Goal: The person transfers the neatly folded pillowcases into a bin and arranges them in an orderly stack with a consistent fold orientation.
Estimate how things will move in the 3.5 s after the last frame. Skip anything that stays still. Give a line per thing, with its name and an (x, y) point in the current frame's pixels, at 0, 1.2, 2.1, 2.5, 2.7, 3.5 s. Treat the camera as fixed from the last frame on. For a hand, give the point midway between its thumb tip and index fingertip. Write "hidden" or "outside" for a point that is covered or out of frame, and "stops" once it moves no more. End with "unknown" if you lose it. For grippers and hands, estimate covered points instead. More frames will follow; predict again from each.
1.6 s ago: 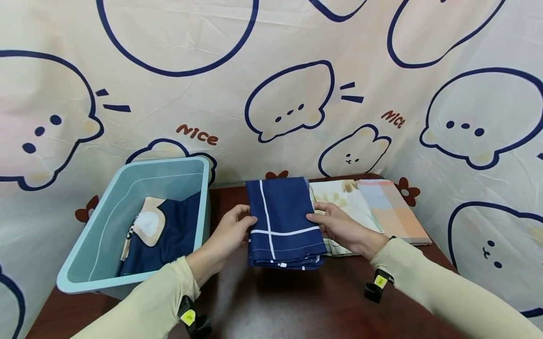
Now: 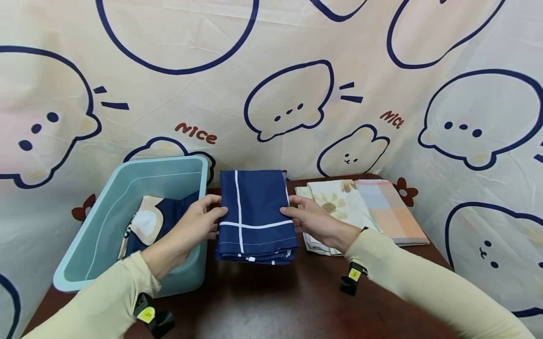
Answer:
navy pillowcase stack with white stripes: (255, 215) (228, 209) (208, 207) (198, 204) (194, 203) (180, 204)
left hand: (220, 204) (193, 197) (174, 193) (165, 190) (161, 190) (142, 191)
right hand: (273, 206) (249, 203) (231, 200) (224, 197) (222, 197) (206, 199)

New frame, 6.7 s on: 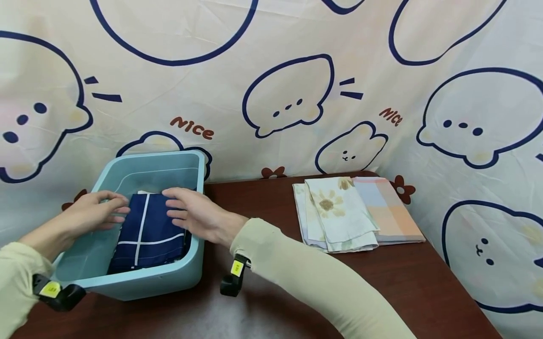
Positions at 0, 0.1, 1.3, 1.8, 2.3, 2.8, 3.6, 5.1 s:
left hand: (118, 201) (119, 200) (152, 203) (163, 206) (174, 205) (191, 203) (217, 203) (259, 235)
right hand: (159, 192) (160, 193) (193, 199) (211, 202) (230, 207) (246, 213) (276, 214) (317, 210)

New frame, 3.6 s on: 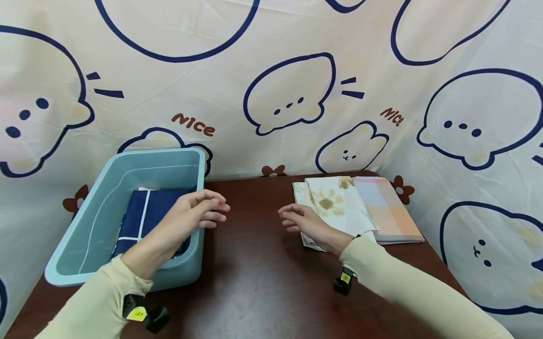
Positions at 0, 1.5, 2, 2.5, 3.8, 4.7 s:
left hand: (218, 200) (259, 232) (271, 229) (281, 223) (300, 219) (293, 218)
right hand: (276, 212) (317, 208) (326, 208) (336, 202) (360, 203) (349, 209)

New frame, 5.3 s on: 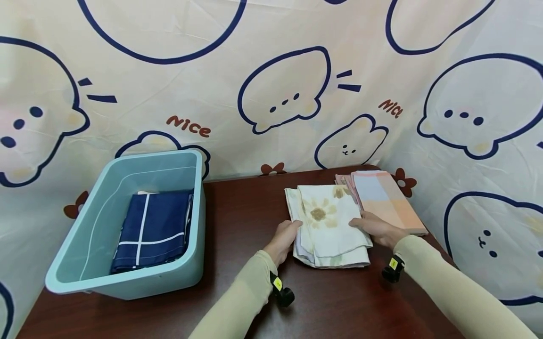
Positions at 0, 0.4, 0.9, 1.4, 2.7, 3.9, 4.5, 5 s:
white floral pillowcase stack: (328, 225) (324, 232) (324, 233) (324, 234) (322, 235) (322, 231) (321, 230) (319, 228)
left hand: (295, 225) (294, 230) (289, 232) (291, 230) (295, 238) (296, 231) (295, 229) (291, 225)

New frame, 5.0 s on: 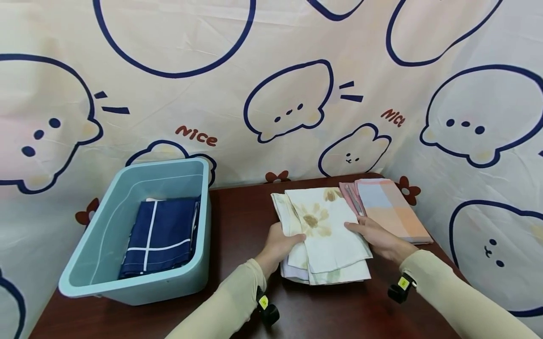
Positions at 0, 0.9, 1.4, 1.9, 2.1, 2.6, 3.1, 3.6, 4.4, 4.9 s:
white floral pillowcase stack: (322, 234) (316, 232) (313, 229) (308, 227) (306, 227) (299, 226) (289, 225) (276, 218) (253, 221) (240, 222)
left hand: (295, 231) (288, 224) (285, 216) (278, 216) (276, 215) (268, 215) (257, 214) (246, 205) (224, 208) (210, 208)
right hand: (337, 222) (332, 219) (329, 215) (326, 214) (325, 213) (320, 211) (311, 211) (302, 206) (281, 207) (269, 208)

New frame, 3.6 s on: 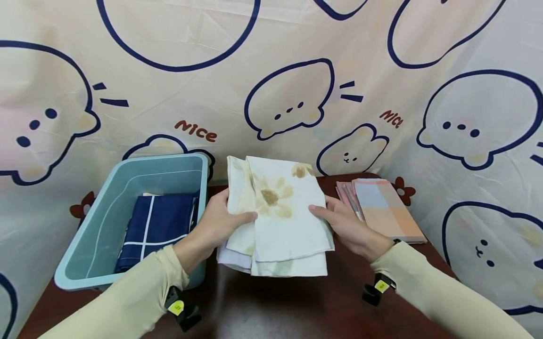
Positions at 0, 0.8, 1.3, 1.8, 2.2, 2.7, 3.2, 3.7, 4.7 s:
white floral pillowcase stack: (276, 216) (253, 218) (240, 219) (224, 214) (211, 208) (190, 206) (176, 202) (164, 204) (140, 208)
left hand: (246, 202) (224, 204) (210, 204) (197, 199) (185, 192) (161, 188) (147, 186) (134, 186) (106, 192)
right hand: (301, 204) (281, 205) (269, 205) (254, 200) (244, 193) (226, 189) (217, 184) (205, 186) (178, 188)

